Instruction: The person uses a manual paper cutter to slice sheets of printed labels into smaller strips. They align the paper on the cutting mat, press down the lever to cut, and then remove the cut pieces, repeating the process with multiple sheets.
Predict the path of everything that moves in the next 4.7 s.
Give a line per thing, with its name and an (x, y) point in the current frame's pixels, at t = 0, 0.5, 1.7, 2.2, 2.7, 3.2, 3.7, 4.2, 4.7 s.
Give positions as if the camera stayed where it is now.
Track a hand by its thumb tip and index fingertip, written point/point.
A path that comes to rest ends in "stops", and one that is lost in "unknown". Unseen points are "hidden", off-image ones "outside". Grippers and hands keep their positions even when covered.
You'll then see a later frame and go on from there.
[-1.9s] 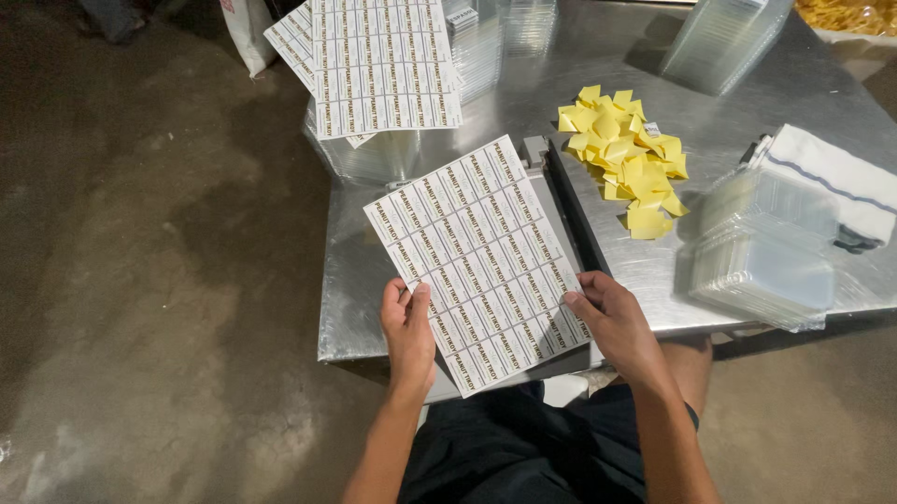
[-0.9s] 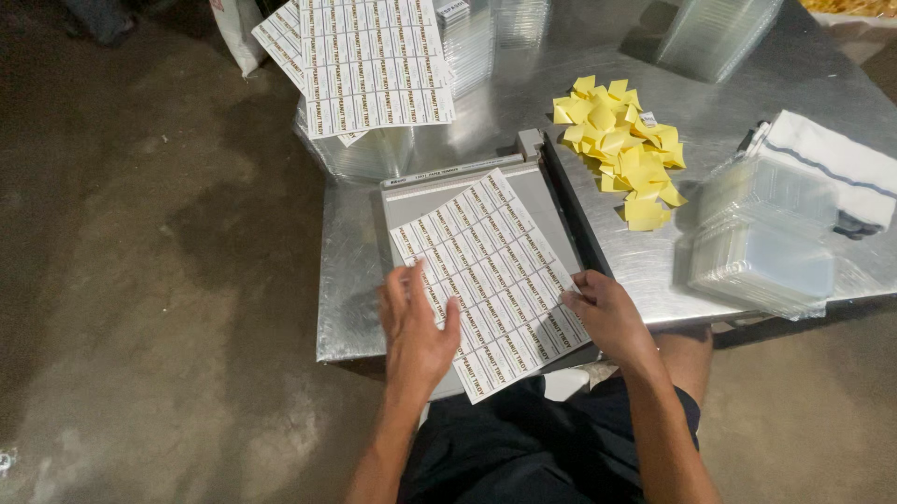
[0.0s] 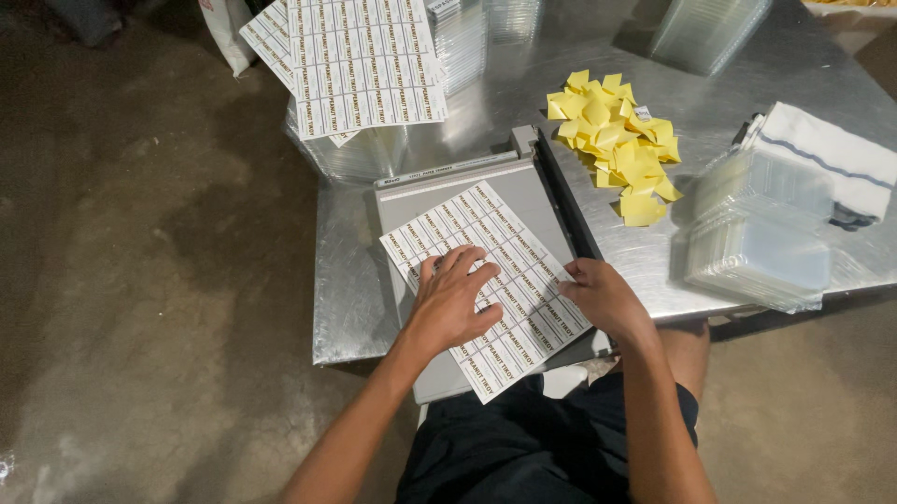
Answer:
paper cutter blade lever with red handle: (584, 245) (584, 245) (584, 245) (584, 245) (584, 245) (620, 297) (639, 292) (632, 289) (631, 282)
right hand: (559, 287)/(556, 279) (559, 284)/(558, 279) (561, 299)/(565, 294) (580, 306)/(587, 295) (659, 355)/(665, 343) (651, 388)/(652, 376) (768, 380)/(709, 354) (686, 371)/(654, 355) (624, 357)/(625, 346)

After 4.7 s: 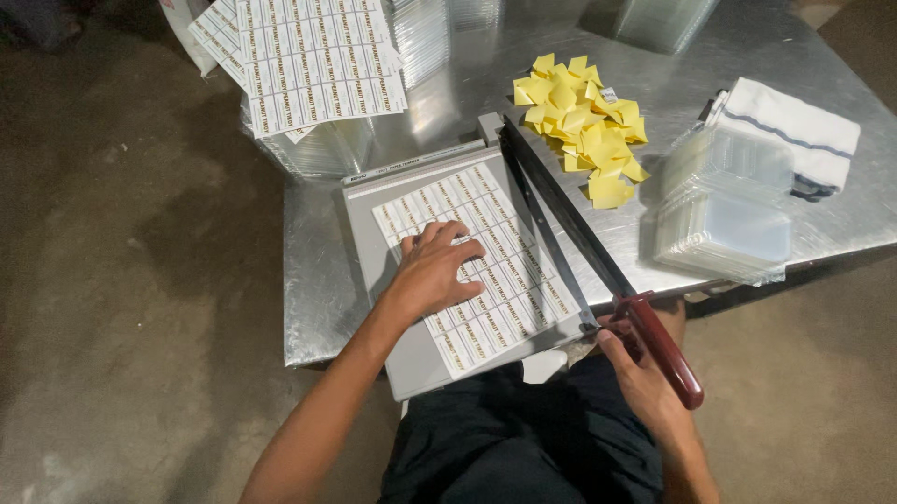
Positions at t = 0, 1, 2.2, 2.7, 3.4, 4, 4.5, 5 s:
printed label sheet: (482, 270) (460, 277) (446, 242) stops
paper cutter blade lever with red handle: (603, 262) (603, 262) (603, 262) (578, 265) (575, 265) stops
left hand: (479, 296)/(482, 259) (493, 285)/(464, 258) (475, 258)/(456, 219) (478, 253)/(456, 216) (477, 254)/(455, 218) (479, 252)/(456, 216) stops
right hand: (603, 335)/(604, 324) (535, 281)/(544, 251) (615, 294)/(603, 278) (609, 378)/(622, 326) (611, 364)/(616, 322) (635, 340)/(616, 322) (608, 336)/(607, 317) (619, 331)/(608, 308)

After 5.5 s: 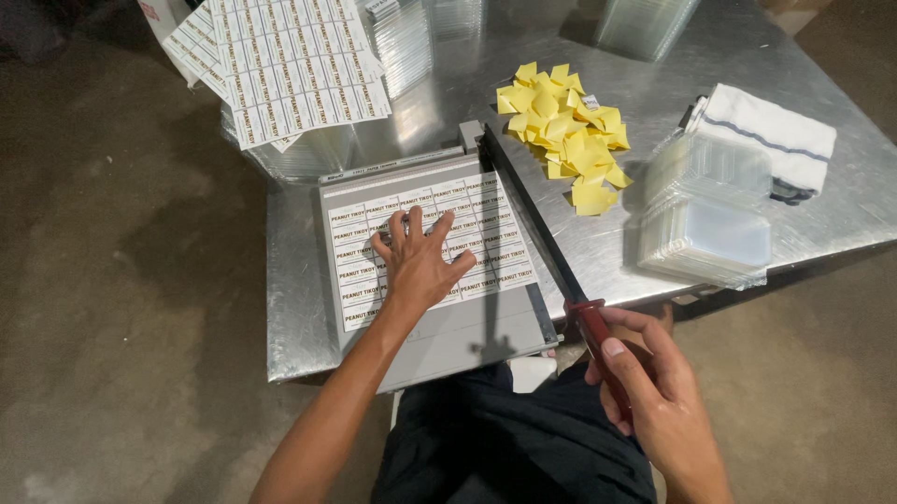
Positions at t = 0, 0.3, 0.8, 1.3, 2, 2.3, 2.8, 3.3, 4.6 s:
printed label sheet: (433, 251) (433, 250) (433, 250) (430, 249) (429, 248) (426, 253) (428, 247) (435, 252) (440, 270)
paper cutter blade lever with red handle: (562, 273) (562, 272) (561, 273) (549, 262) (542, 273) (535, 274) (574, 254) stops
left hand: (471, 260)/(450, 220) (471, 261)/(450, 220) (470, 261)/(451, 220) (471, 259)/(452, 220) (471, 260)/(451, 220) (470, 263)/(449, 222) (467, 258)/(449, 218) (468, 262)/(452, 220) (471, 258)/(485, 241)
right hand: (609, 341)/(600, 316) (609, 343)/(601, 317) (605, 343)/(595, 316) (598, 360)/(598, 333) (580, 366)/(585, 358) (582, 364)/(581, 356) (636, 276)/(620, 263) (557, 230)/(562, 216) (495, 332)/(495, 306)

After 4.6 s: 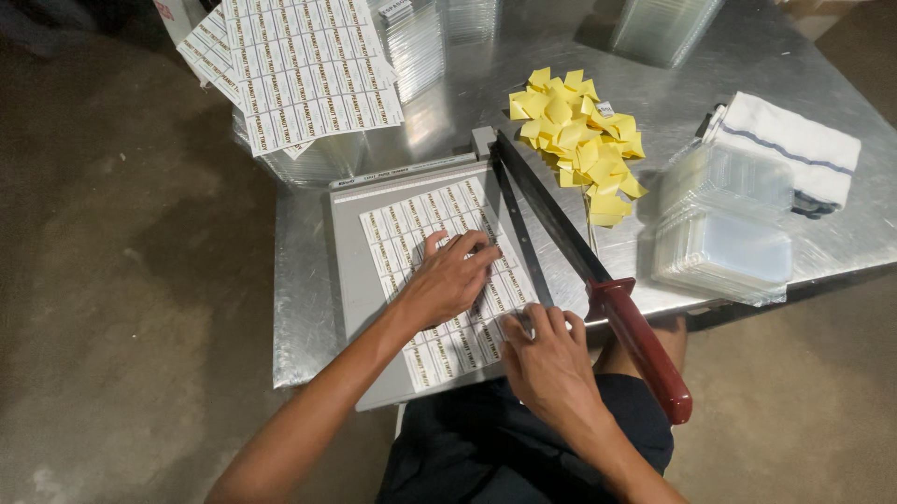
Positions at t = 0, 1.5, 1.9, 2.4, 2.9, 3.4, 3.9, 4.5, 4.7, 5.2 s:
printed label sheet: (451, 283) (445, 278) (451, 279) (452, 262) (450, 266) (476, 299) (482, 291) (483, 268) (486, 266) (489, 260)
left hand: (483, 271)/(497, 253) (508, 278)/(486, 230) (508, 296)/(501, 240) (479, 300)/(499, 245) (483, 301)/(498, 243) (516, 289)/(495, 243) (519, 275)/(490, 234) (514, 249)/(482, 210) (514, 246)/(480, 214) (521, 251)/(481, 208)
right hand: (506, 348)/(507, 321) (463, 384)/(455, 354) (460, 393)/(451, 367) (566, 333)/(561, 319) (565, 337)/(562, 326) (543, 346)/(545, 323) (526, 325)/(529, 295) (539, 261)/(537, 254) (548, 259)/(547, 246) (544, 247)/(551, 239)

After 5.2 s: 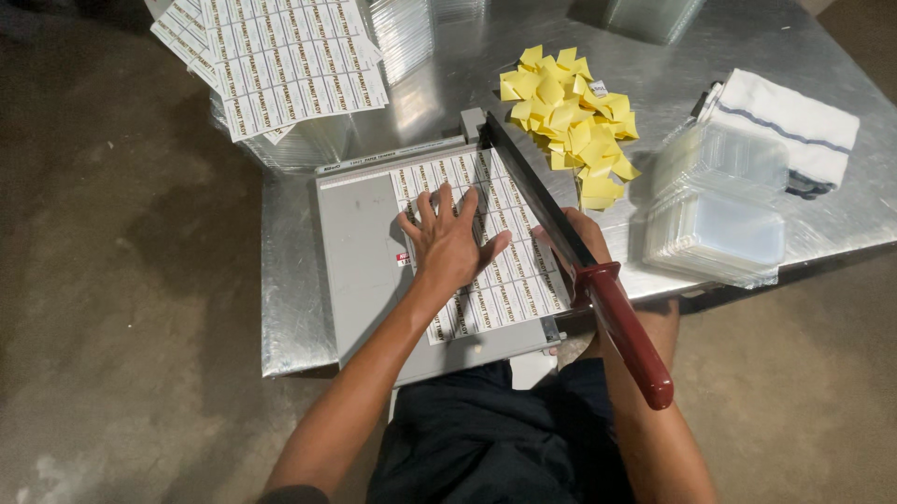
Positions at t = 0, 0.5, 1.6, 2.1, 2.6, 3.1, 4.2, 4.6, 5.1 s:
right hand: (537, 230)/(544, 222) (540, 231)/(542, 222) (540, 230)/(542, 222) (539, 230)/(541, 221) (540, 232)/(542, 223) (540, 231)/(543, 223) (540, 231)/(543, 223) (540, 232)/(543, 224) (630, 314)/(627, 267)

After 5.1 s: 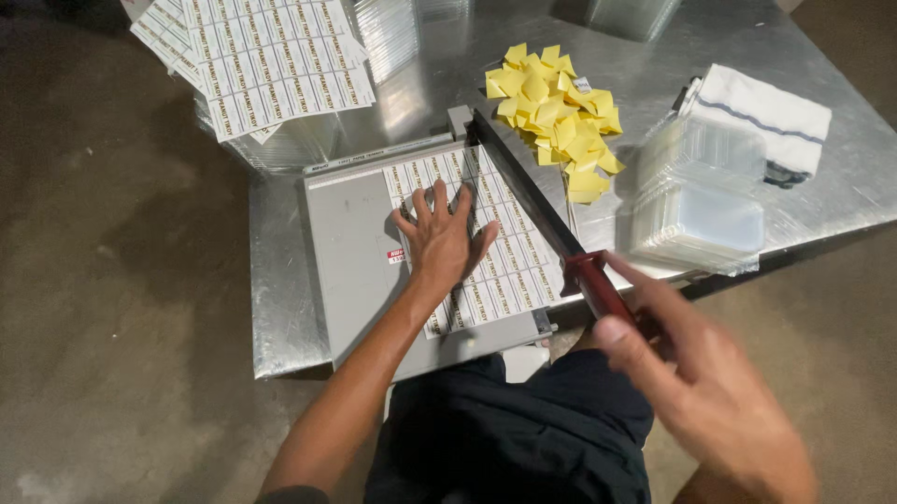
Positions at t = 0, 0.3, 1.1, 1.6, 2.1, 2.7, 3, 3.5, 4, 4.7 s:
paper cutter blade lever with red handle: (568, 245) (557, 255) (542, 254) (539, 258) (536, 258) (534, 259) (534, 259) (533, 258) (529, 257) (573, 158)
right hand: (620, 305)/(616, 260) (603, 351)/(605, 290) (576, 345)/(593, 325) (573, 359)/(589, 335) (570, 360)/(586, 337) (566, 365)/(586, 340) (566, 366)/(583, 342) (564, 366)/(581, 341) (569, 365)/(582, 340) (750, 174)/(662, 138)

